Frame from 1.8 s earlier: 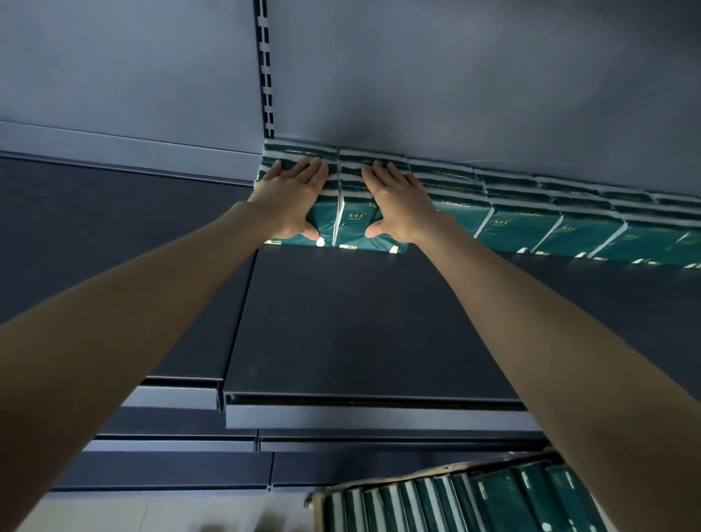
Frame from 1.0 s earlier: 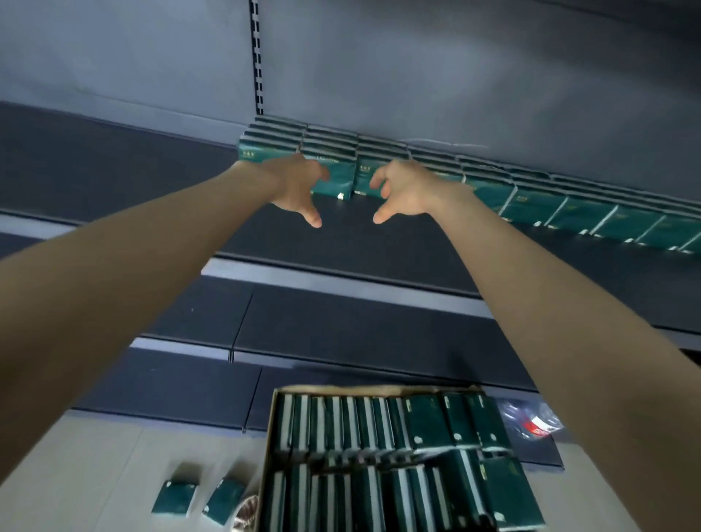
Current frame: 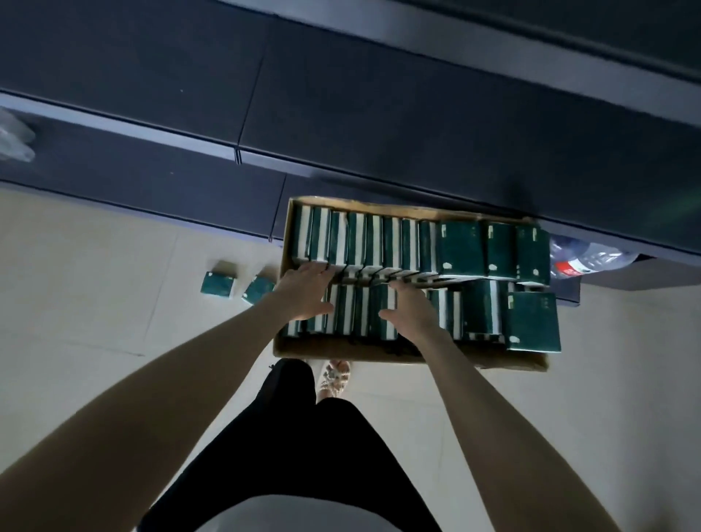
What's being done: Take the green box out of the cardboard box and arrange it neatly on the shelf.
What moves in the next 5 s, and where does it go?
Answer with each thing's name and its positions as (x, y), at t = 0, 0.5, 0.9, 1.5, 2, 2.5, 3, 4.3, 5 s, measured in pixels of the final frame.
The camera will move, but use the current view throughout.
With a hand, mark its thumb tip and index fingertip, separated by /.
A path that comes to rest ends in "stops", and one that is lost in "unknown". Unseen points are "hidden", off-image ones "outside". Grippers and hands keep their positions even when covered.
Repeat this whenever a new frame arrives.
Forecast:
green box: (382, 307) (384, 307) (366, 286) (477, 12) outside outside outside outside outside
left hand: (335, 304)/(333, 266) (333, 319)/(326, 283) (336, 299)/(330, 255) (435, 44)/outside outside outside outside (471, 234)/(465, 171) (430, 339)/(424, 298)
right hand: (381, 309)/(390, 278) (379, 319)/(396, 300) (379, 289)/(379, 265) (489, 22)/outside outside outside outside (523, 237)/(518, 188) (451, 342)/(459, 326)

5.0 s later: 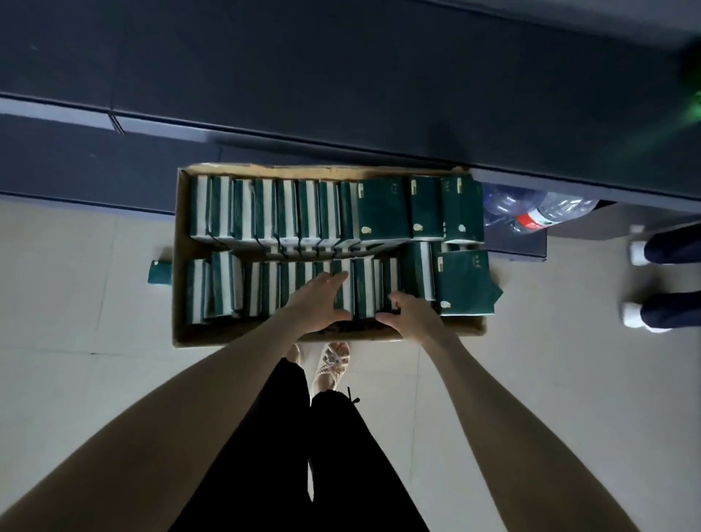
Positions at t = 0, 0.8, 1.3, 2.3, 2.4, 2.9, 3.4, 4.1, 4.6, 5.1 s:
green box: (342, 285) (342, 285) (327, 293) (328, 40) outside outside outside outside stops
left hand: (351, 313)/(347, 269) (341, 310)/(339, 281) (326, 313)/(327, 287) (304, 106)/outside outside outside outside outside outside (363, 190)/(357, 120)
right hand: (375, 314)/(390, 296) (352, 353)/(360, 345) (343, 354)/(353, 351) (309, 47)/(317, 42) outside outside outside outside outside (442, 129)/(433, 62)

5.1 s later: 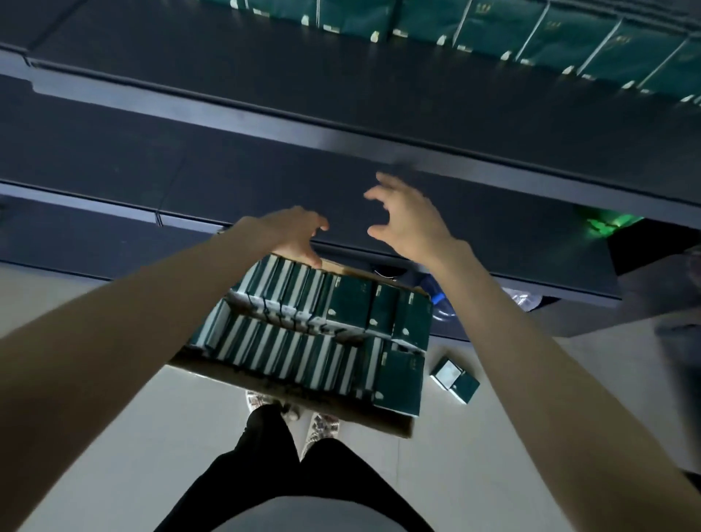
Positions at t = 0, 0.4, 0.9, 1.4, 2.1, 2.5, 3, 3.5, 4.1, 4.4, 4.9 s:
cardboard box: (312, 335) (312, 335) (299, 328) (301, 332) (299, 342) (297, 330) stops
green box: (326, 365) (326, 365) (323, 367) (325, 370) (313, 362) (332, 253) (410, 42) (427, 26) stops
left hand: (324, 265)/(325, 223) (323, 325)/(323, 288) (305, 389)/(289, 370) (304, 391)/(281, 391) (285, 374)/(280, 339) (310, 256)/(301, 237) (356, 53)/outside (362, 18)/outside (361, 24)/outside (368, 6)/outside (375, 80)/(379, 18)
right hand: (370, 230)/(364, 194) (356, 324)/(355, 296) (313, 354)/(332, 346) (319, 359)/(338, 345) (320, 359)/(319, 351) (338, 247)/(331, 231) (412, 33)/(417, 5) (428, 8)/outside (421, 27)/outside (426, 13)/outside (427, 82)/(427, 32)

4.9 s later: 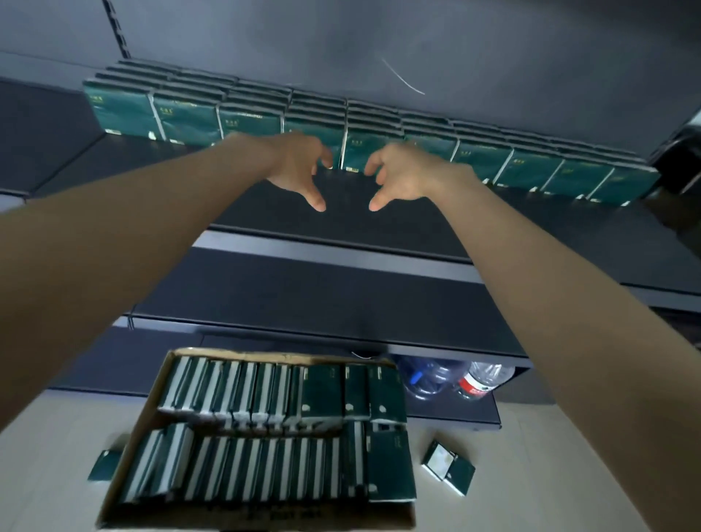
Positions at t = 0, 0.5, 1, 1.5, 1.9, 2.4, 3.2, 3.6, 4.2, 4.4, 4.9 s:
green box: (321, 392) (321, 392) (322, 394) (318, 397) (303, 377) (339, 327) (439, 176) (422, 167) stops
left hand: (327, 211)/(327, 165) (312, 375)/(312, 332) (318, 415)/(304, 390) (320, 401)/(303, 403) (301, 398)/(292, 393) (311, 343)/(312, 309) (388, 174)/(392, 126) (389, 172)/(393, 111) (385, 169)/(393, 115) (388, 161)/(394, 110) (376, 219)/(382, 165)
right hand: (368, 210)/(365, 172) (351, 383)/(347, 348) (339, 436)/(340, 392) (334, 427)/(339, 389) (317, 390)/(329, 370) (348, 338)/(348, 318) (447, 169)/(452, 140) (428, 161)/(430, 135) (421, 172)/(421, 122) (428, 163)/(427, 121) (429, 209)/(422, 168)

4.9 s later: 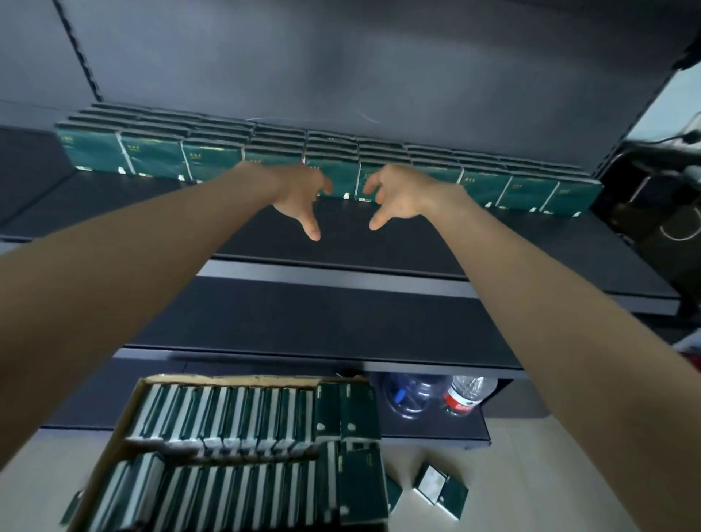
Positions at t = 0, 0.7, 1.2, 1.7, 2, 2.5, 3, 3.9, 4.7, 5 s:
green box: (361, 484) (361, 484) (356, 487) (353, 491) (352, 508) (357, 444) (416, 241) (428, 193) stops
left hand: (320, 238)/(327, 188) (298, 447)/(301, 402) (330, 491)/(317, 465) (352, 481)/(338, 449) (345, 496)/(334, 478) (335, 447)/(331, 430) (365, 257)/(364, 226) (390, 198)/(395, 148) (400, 191)/(399, 153) (385, 255)/(383, 212)
right hand: (369, 226)/(364, 189) (344, 456)/(351, 415) (350, 510)/(373, 471) (346, 515)/(366, 476) (347, 520)/(368, 484) (356, 462)/(365, 432) (418, 250)/(419, 229) (430, 194)/(436, 158) (437, 187)/(431, 156) (429, 249)/(423, 216)

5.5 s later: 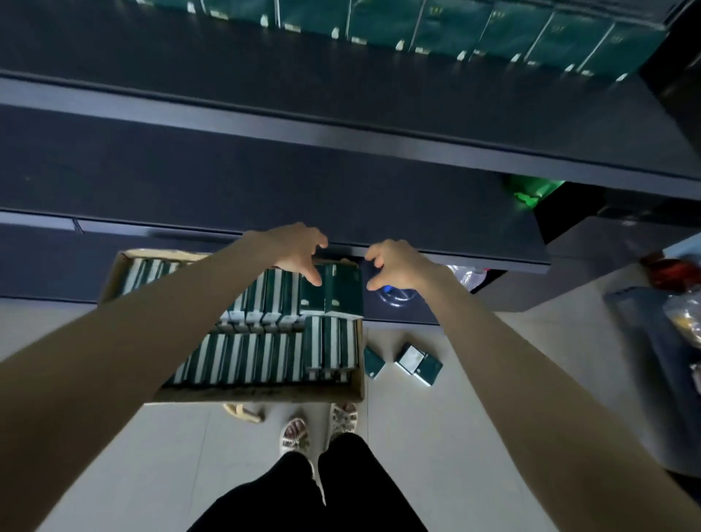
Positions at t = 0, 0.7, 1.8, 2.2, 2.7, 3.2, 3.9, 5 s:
green box: (313, 343) (312, 341) (366, 259) (455, 168) (509, 64) (473, 67) (469, 55) (469, 55)
left hand: (324, 282)/(324, 240) (323, 357)/(302, 348) (386, 298)/(383, 285) (443, 172)/(438, 130) (487, 54)/outside (454, 49)/outside (458, 20)/outside (303, 283)/(305, 250)
right hand: (368, 289)/(368, 257) (341, 349)/(360, 323) (365, 257)/(372, 255) (472, 156)/(473, 144) (546, 45)/(552, 13) (510, 44)/outside (517, 16)/outside (335, 281)/(350, 255)

